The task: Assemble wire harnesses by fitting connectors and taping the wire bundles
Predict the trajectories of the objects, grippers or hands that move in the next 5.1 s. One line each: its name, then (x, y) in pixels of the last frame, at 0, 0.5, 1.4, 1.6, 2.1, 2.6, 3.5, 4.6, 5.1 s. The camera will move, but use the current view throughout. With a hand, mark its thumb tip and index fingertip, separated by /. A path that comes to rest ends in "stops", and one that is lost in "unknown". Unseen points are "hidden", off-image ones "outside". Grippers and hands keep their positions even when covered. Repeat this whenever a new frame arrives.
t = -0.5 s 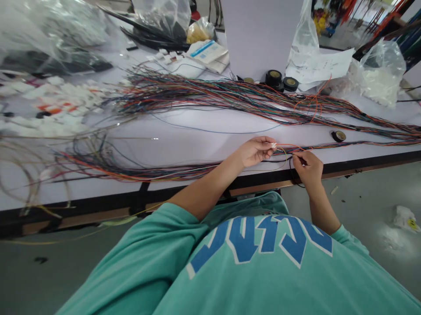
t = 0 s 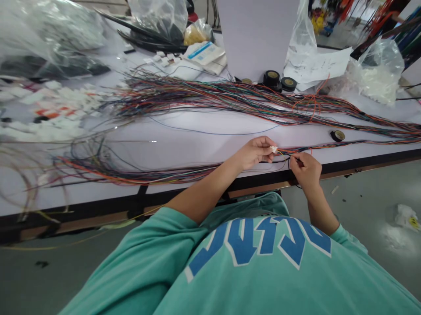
thin multicolored wire bundle: (283, 152) (285, 152) (281, 155) (280, 154) (284, 153) (307, 154) (322, 147) (288, 149) (289, 149)
white plastic connector: (274, 150) (274, 151) (272, 147) (272, 148) (292, 136) (352, 110) (350, 114) (358, 149) (351, 147)
left hand: (278, 151)/(273, 147) (280, 152)/(274, 149) (278, 150)/(271, 146) (277, 150)/(270, 146) (278, 149)/(274, 142) (296, 168)/(298, 167) (340, 139)/(341, 140) (274, 104)/(275, 103) unknown
right hand: (293, 157)/(288, 161) (291, 159)/(286, 162) (286, 153)/(280, 153) (284, 153)/(278, 154) (295, 141)/(291, 144) (344, 122)/(341, 128) (347, 134)/(349, 128) (350, 145)/(349, 146) (347, 144)/(346, 145)

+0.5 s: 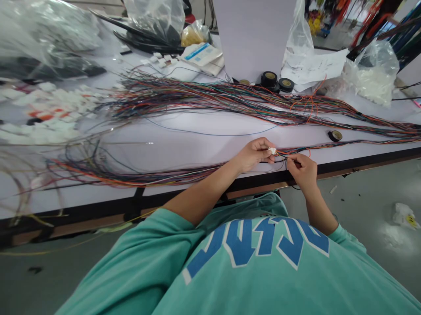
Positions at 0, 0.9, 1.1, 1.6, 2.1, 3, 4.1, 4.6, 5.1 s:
thin multicolored wire bundle: (283, 152) (279, 155) (278, 155) (281, 154) (304, 154) (319, 147) (287, 150) (287, 149) (297, 148)
white plastic connector: (272, 151) (270, 148) (270, 148) (290, 136) (349, 110) (347, 114) (355, 148) (349, 146) (362, 128)
left hand: (278, 153)/(272, 150) (275, 151)/(269, 146) (275, 151)/(268, 147) (276, 149)/(272, 142) (294, 168)/(296, 167) (337, 139)/(338, 140) (271, 105)/(273, 104) unknown
right hand: (289, 160)/(284, 162) (284, 154)/(278, 153) (282, 153)/(277, 155) (292, 141)/(289, 144) (341, 122)/(338, 128) (344, 134)/(346, 129) (347, 145)/(346, 146) (344, 144)/(343, 145) (356, 128)/(355, 126)

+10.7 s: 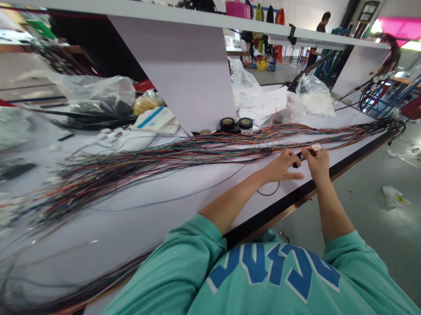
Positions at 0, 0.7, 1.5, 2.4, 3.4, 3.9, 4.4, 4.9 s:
black tape roll: (295, 162) (288, 155) (283, 146) (277, 146) (275, 150) (274, 150) (273, 146) (272, 148)
thin multicolored wire bundle: (286, 166) (283, 166) (285, 165) (281, 163) (269, 168) (261, 168) (259, 168) (255, 170)
white plastic connector: (316, 147) (316, 145) (315, 150) (310, 146) (298, 150) (301, 143) (289, 152) (289, 149)
left hand: (305, 173)/(298, 163) (299, 162)/(292, 155) (296, 148)/(291, 154) (290, 147)/(284, 151) (269, 179)/(263, 181) (253, 172)/(248, 182) (252, 171)/(249, 172) (247, 177)/(243, 179)
right hand: (301, 148)/(304, 151) (294, 146)/(295, 151) (291, 148)/(294, 153) (287, 148)/(289, 152) (279, 150)/(282, 152) (278, 149)/(283, 150) (278, 147)/(280, 150) (276, 148)/(278, 150)

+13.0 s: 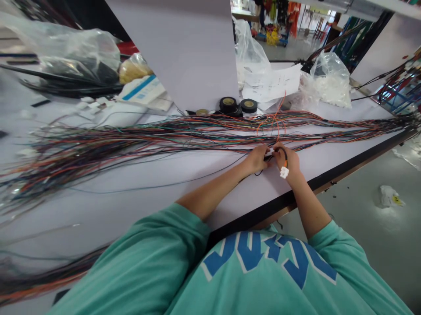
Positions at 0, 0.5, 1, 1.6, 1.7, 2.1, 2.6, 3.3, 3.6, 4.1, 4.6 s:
black tape roll: (268, 156) (274, 148) (279, 149) (278, 150) (278, 151) (275, 148) (284, 164) (276, 157) (277, 151) (272, 155) (275, 156)
white plastic connector: (284, 172) (309, 171) (328, 175) (328, 175) (325, 177) (325, 170) (321, 164) (293, 136) (332, 154) (332, 160) (322, 164)
left hand: (269, 163)/(270, 155) (266, 169)/(264, 166) (271, 164)/(265, 172) (261, 170)/(260, 177) (263, 170)/(260, 176) (288, 153)/(283, 156) (280, 157)/(282, 157) (279, 154)/(278, 156) (279, 158)/(279, 157) (274, 160)/(275, 145) (283, 164)/(276, 155)
right hand: (273, 153)/(270, 152) (282, 149)/(281, 150) (287, 150)/(290, 150) (286, 152)/(288, 152) (286, 152)/(287, 152) (286, 150)/(287, 151) (283, 148)/(282, 150) (278, 160)/(277, 152) (285, 153)/(279, 153) (278, 155)/(277, 157) (277, 151)/(279, 154)

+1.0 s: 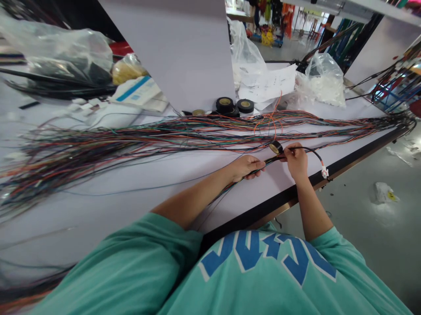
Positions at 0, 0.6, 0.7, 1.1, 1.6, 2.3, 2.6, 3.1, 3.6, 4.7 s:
black tape roll: (276, 148) (275, 149) (274, 150) (272, 147) (281, 162) (273, 156) (274, 150) (270, 154) (272, 155) (277, 163)
white plastic connector: (324, 172) (324, 172) (321, 174) (321, 167) (317, 161) (289, 135) (328, 151) (328, 157) (318, 161) (322, 151)
left hand: (268, 163)/(262, 171) (259, 169)/(258, 176) (261, 169)/(258, 176) (285, 151)/(280, 154) (277, 156)/(279, 156) (276, 153)/(275, 155) (276, 157)/(276, 155) (271, 159)/(271, 144) (280, 163)/(273, 154) (275, 153)/(274, 158)
right hand: (284, 148)/(286, 148) (283, 151)/(285, 150) (283, 150)/(284, 151) (283, 149)/(284, 150) (280, 147)/(279, 149) (275, 159)/(274, 151) (282, 152)/(276, 152) (275, 154)/(274, 156) (274, 150)/(276, 153) (277, 160)/(277, 162)

